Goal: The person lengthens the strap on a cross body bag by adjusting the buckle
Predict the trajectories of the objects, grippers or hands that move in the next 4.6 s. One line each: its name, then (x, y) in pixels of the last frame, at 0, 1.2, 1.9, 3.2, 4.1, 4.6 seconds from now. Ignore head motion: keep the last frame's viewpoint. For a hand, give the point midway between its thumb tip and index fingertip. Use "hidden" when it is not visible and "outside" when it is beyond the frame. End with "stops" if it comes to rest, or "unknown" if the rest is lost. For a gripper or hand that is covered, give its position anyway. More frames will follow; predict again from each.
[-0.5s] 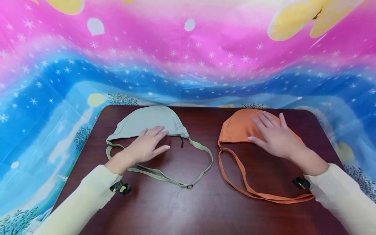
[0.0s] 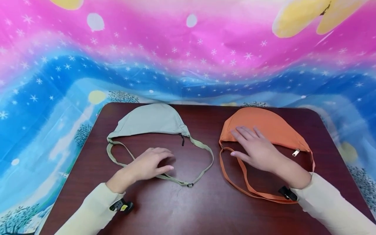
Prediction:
left hand: (174, 164) (176, 182) (177, 172) (175, 156) (182, 156) (185, 158)
right hand: (233, 143) (195, 185) (191, 181) (191, 158) stops

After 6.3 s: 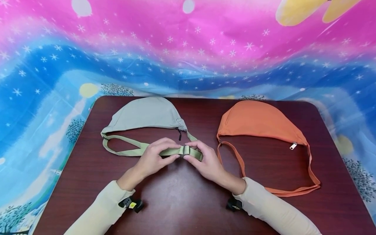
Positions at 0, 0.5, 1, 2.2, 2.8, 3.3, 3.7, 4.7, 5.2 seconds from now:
left hand: (181, 152) (184, 155) (182, 152) (176, 151) (177, 150) (178, 150) (179, 149) (171, 149) (170, 148)
right hand: (186, 152) (186, 151) (186, 153) (183, 150) (184, 149) (183, 150) (182, 150) (177, 148) (173, 147)

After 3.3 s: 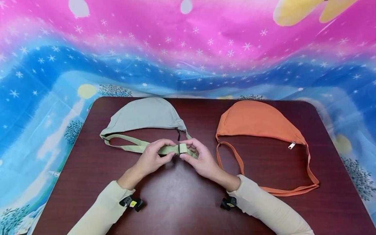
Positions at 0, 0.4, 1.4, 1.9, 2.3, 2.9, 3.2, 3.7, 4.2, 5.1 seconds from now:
left hand: (177, 150) (178, 150) (170, 149) (169, 149) (168, 149) (158, 151) (160, 151) (162, 149) (163, 147) (157, 148)
right hand: (182, 150) (181, 151) (176, 148) (172, 148) (171, 148) (173, 147) (172, 146) (170, 145) (166, 146) (166, 147)

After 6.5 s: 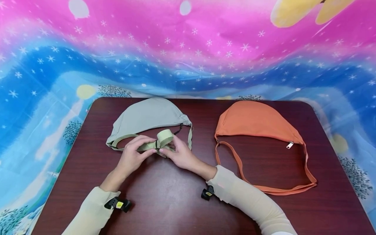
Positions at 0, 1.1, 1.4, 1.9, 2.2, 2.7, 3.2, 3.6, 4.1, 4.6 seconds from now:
left hand: (157, 146) (156, 148) (157, 148) (156, 148) (154, 148) (152, 148) (149, 147) stops
right hand: (162, 144) (164, 141) (156, 142) (165, 144) (170, 144) (174, 145) (177, 144) (176, 140) (167, 148) (173, 147)

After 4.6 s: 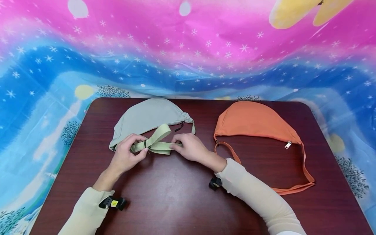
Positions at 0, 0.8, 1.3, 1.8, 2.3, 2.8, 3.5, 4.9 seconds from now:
left hand: (148, 146) (150, 146) (141, 145) (140, 145) (135, 146) (133, 147) (131, 146) (149, 145)
right hand: (172, 147) (187, 145) (193, 144) (207, 127) (214, 122) (216, 121) (213, 122) (156, 145)

